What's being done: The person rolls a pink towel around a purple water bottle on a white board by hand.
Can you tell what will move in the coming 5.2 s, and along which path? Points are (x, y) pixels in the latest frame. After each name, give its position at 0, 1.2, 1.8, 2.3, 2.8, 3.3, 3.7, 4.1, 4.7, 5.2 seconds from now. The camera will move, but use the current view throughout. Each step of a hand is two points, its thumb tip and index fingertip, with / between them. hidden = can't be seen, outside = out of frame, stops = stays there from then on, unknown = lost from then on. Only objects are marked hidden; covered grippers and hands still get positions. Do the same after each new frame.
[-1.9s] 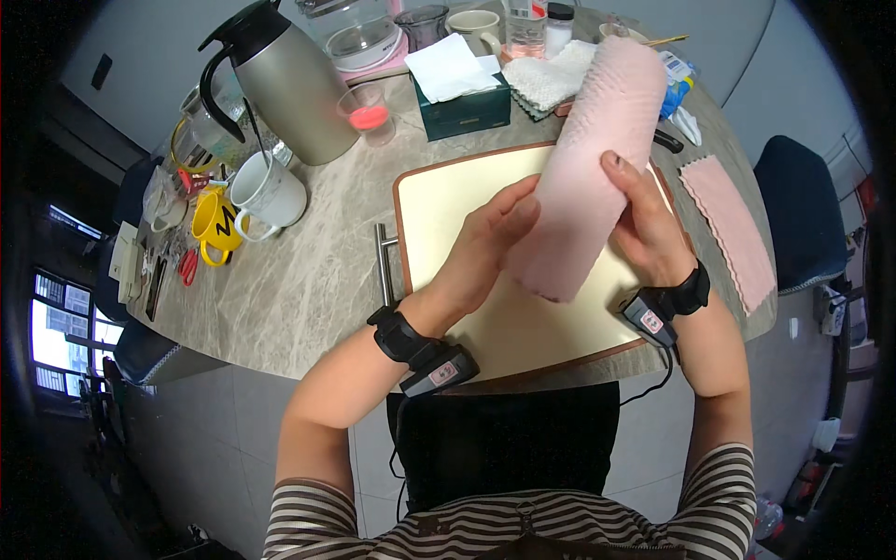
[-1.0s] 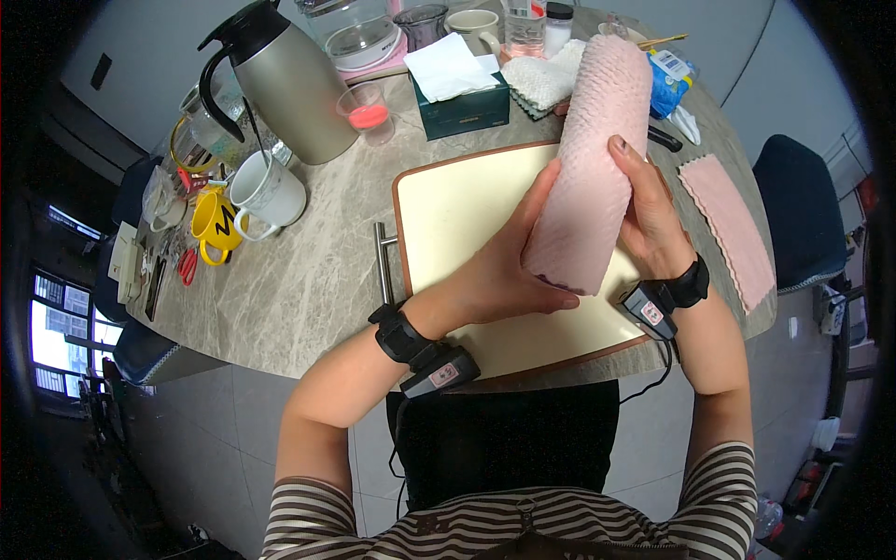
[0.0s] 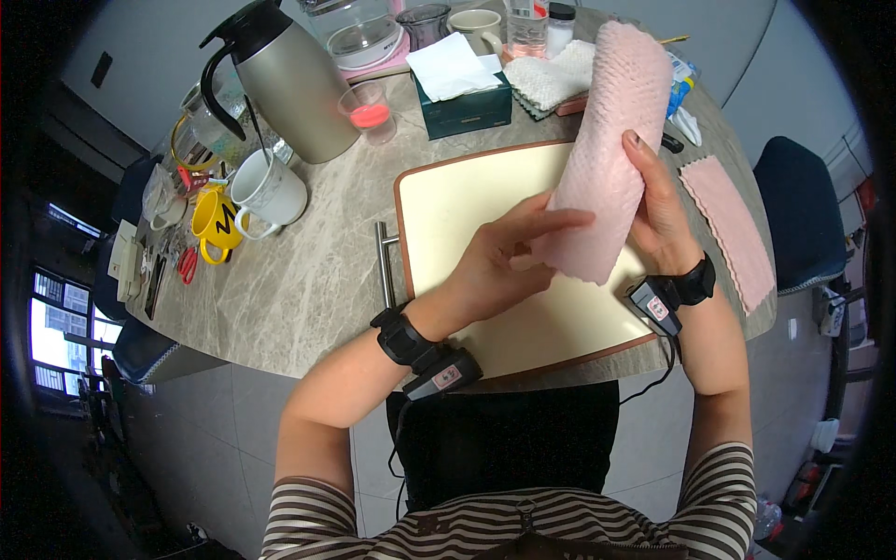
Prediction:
pink towel rolled around a bottle: (610, 154) (600, 172) (584, 179) (594, 202) (578, 198) (577, 213) (574, 224) (577, 234) (568, 242) (562, 238)
left hand: (553, 279)/(588, 224) (525, 191)/(575, 210) (556, 214)/(566, 214) (533, 191)/(568, 195) (515, 194)/(570, 226) (570, 255)/(575, 244) (558, 253)/(571, 245) (558, 246)/(574, 244) (567, 255)/(565, 245) (547, 272)/(518, 216)
right hand: (632, 132)/(596, 128) (643, 154)/(589, 143) (618, 163)/(585, 139) (654, 172)/(574, 137) (636, 177)/(586, 137) (630, 150)/(581, 126) (658, 128)/(630, 99) (653, 127)/(637, 113) (634, 126)/(617, 122) (607, 143)/(601, 132)

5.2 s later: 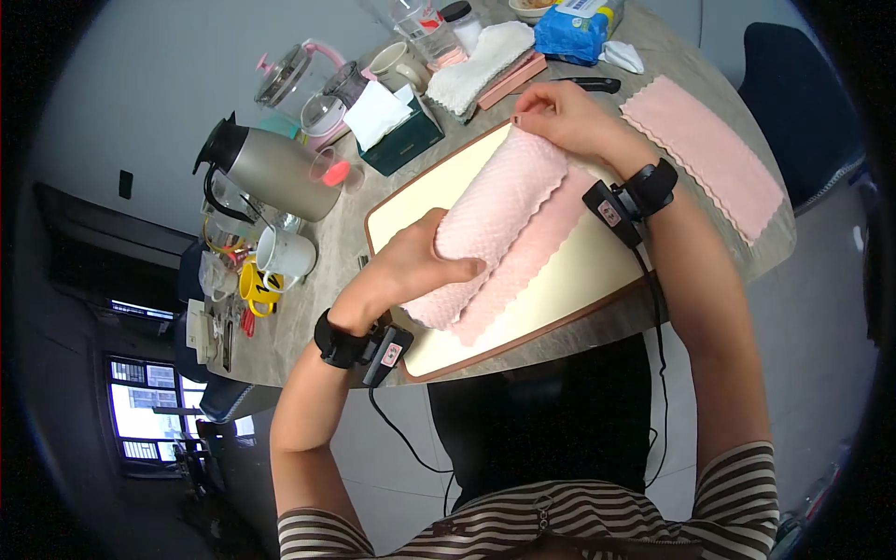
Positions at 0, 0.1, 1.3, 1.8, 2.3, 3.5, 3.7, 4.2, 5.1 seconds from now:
pink towel rolled around a bottle: (498, 227) (491, 227) (489, 231) (501, 225) (493, 223) (485, 219) (482, 213) (475, 221) (477, 212)
left hand: (477, 264)/(458, 220) (472, 263)/(445, 209) (405, 305)/(412, 280) (453, 286)/(410, 226) (456, 290)/(418, 227) (472, 270)/(429, 216) (461, 263)/(420, 212) (457, 257)/(422, 211) (466, 235)/(473, 223)
right hand: (516, 122)/(514, 112) (513, 124)/(504, 97) (513, 126)/(524, 119) (519, 119)/(522, 113) (536, 193)/(491, 149) (532, 178)/(496, 146) (528, 180)/(477, 125) (504, 213)/(453, 163) (482, 211)/(458, 174)

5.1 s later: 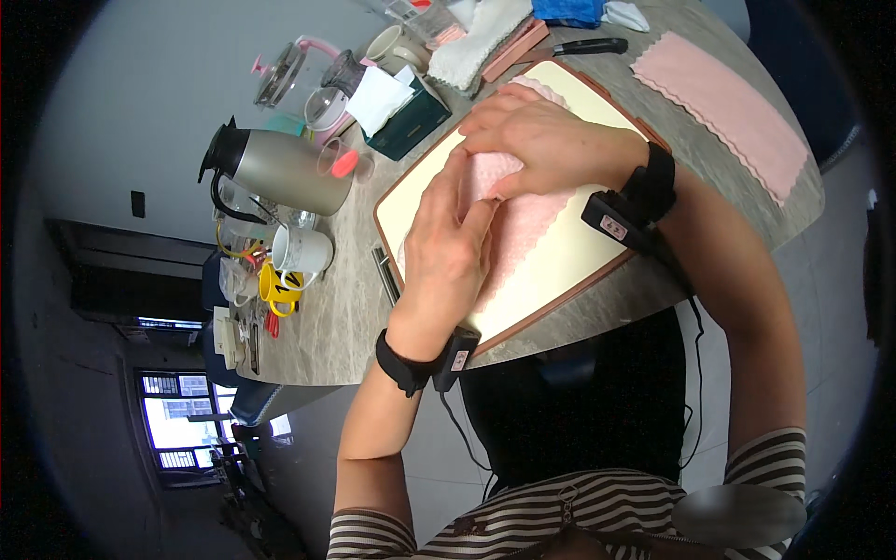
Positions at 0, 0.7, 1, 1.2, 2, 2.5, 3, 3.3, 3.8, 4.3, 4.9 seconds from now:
pink towel rolled around a bottle: (493, 186) (475, 193) (481, 203) (476, 203) (478, 201) (482, 190) (507, 186) (514, 193) (513, 187) (485, 184) (486, 204)
left hand: (484, 212)/(490, 198) (429, 270)/(427, 264) (360, 282)/(370, 272) (357, 278)/(369, 273) (360, 104)/(376, 101) outside outside outside outside (474, 178)/(443, 144) (489, 253)/(436, 184)
right hand: (499, 186)/(469, 148) (502, 185)/(462, 148) (513, 182)/(471, 148) (515, 181)/(471, 146) (502, 189)/(464, 150) (495, 201)/(460, 163) (496, 184)/(473, 164) (497, 198)/(473, 174) (496, 198)/(480, 171) (495, 193)/(462, 156) (521, 184)/(479, 146)

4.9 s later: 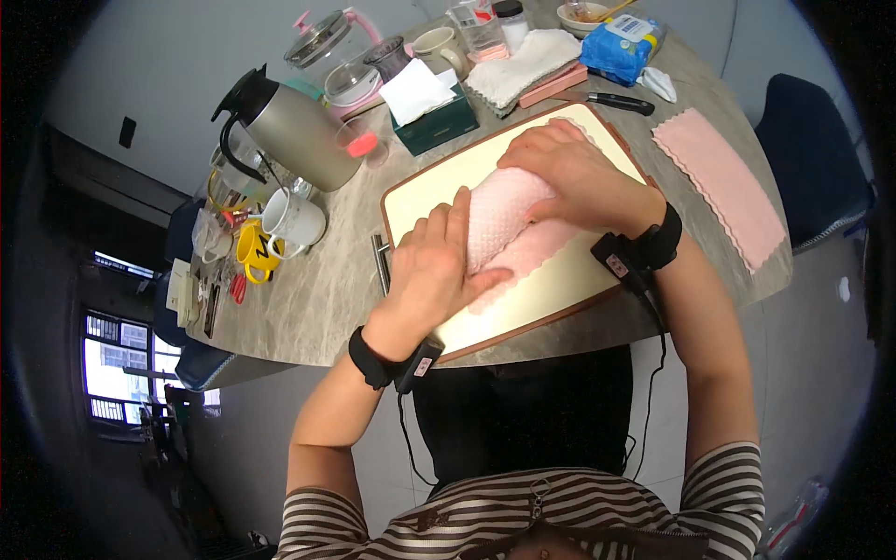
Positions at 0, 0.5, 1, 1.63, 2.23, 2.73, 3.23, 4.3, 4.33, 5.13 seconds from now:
pink towel rolled around a bottle: (504, 217) (514, 217) (531, 221) (532, 233) (525, 222) (531, 127) (572, 157) (528, 144) (534, 146) (556, 148)
left hand: (494, 262)/(464, 187) (487, 266)/(480, 204) (500, 289)/(514, 238) (521, 231)/(516, 210) (514, 223)/(534, 225) (533, 148)/(547, 132) (567, 200)/(567, 160) (521, 165)/(551, 160) (527, 167)/(551, 160) (568, 193)/(533, 124)
right hand: (538, 207)/(511, 164) (544, 212)/(522, 169) (536, 223)/(522, 180) (561, 236)/(527, 200) (562, 209)/(531, 188) (539, 124)/(544, 98) (613, 63)/(587, 66) (595, 82)/(568, 95) (584, 81)/(556, 96) (560, 99)/(551, 87)

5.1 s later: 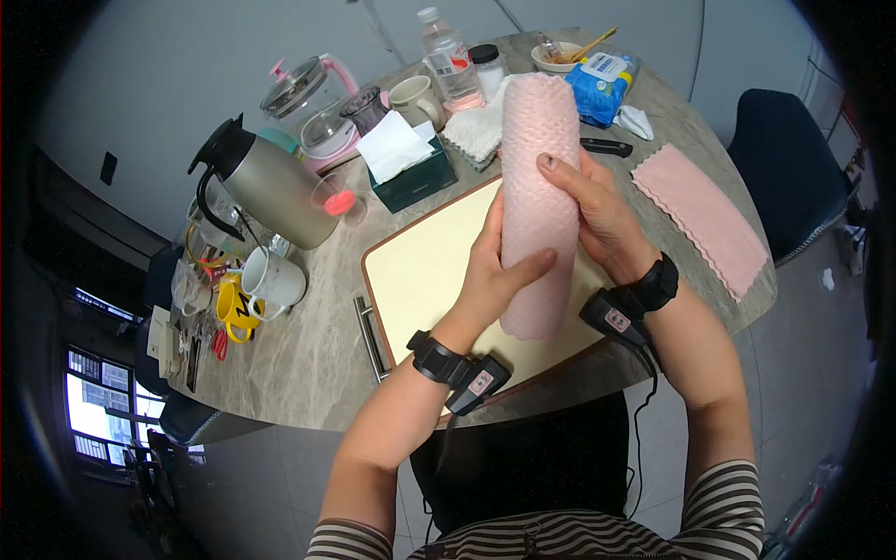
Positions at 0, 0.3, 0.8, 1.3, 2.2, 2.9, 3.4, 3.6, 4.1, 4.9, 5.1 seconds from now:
pink towel rolled around a bottle: (540, 204) (537, 205) (539, 204) (533, 214) (530, 214) (520, 220) (527, 219) (535, 225) (545, 231) (530, 221) (542, 228)
left hand: (555, 250)/(515, 178) (546, 257)/(529, 188) (536, 234)/(529, 189) (478, 199)/(545, 206) (484, 201)/(549, 219) (470, 199)/(533, 203) (495, 206)/(549, 215) (507, 215)/(559, 235) (510, 218)/(561, 245) (512, 216)/(546, 226) (526, 225)/(554, 235)
right hand: (545, 155)/(533, 139) (543, 157)/(531, 138) (544, 155)/(539, 129) (559, 147)/(529, 142) (543, 160)/(517, 157) (550, 152)/(517, 150) (539, 167)/(517, 155) (550, 156)/(521, 151) (614, 103)/(569, 106) (531, 177)/(519, 154) (555, 150)/(535, 139)

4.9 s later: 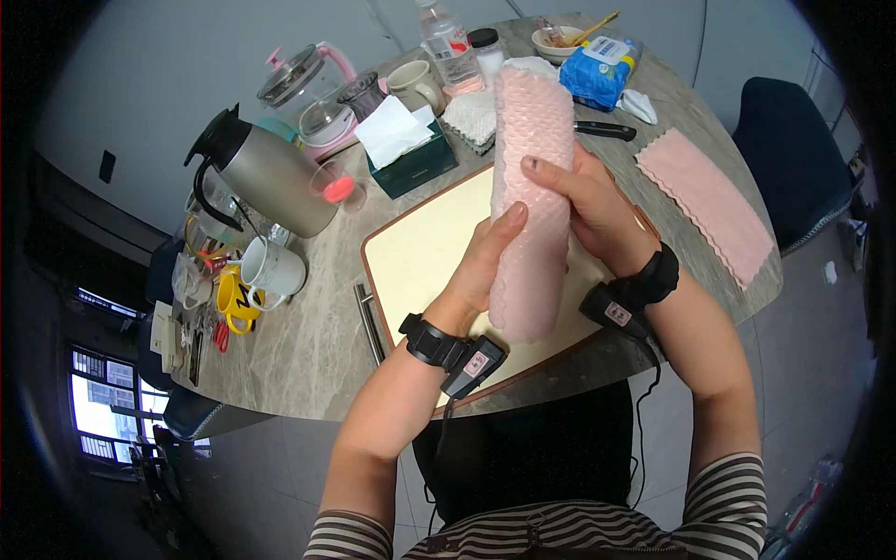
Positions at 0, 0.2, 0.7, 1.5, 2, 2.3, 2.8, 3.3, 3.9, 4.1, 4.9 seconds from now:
pink towel rolled around a bottle: (532, 204) (544, 211) (553, 214) (530, 205) (550, 190) (576, 167) (542, 199) (534, 201) (555, 202) (561, 205) (555, 212)
left hand: (513, 200)/(548, 210) (527, 208)/(557, 219) (531, 210)/(560, 224) (516, 205)/(547, 209) (542, 226)/(554, 211) (550, 237)/(565, 223) (506, 186)/(580, 212) (476, 183)/(573, 221) (494, 191)/(569, 219) (502, 191)/(574, 214) (495, 228)/(577, 242)
right hand: (532, 159)/(520, 136) (557, 131)/(536, 121) (592, 104)/(568, 94) (518, 170)/(525, 141) (550, 145)/(549, 123) (580, 115)/(575, 103) (554, 145)/(523, 138) (562, 157)/(515, 141) (585, 117)/(555, 106) (598, 111)/(560, 98) (603, 114)/(548, 96)

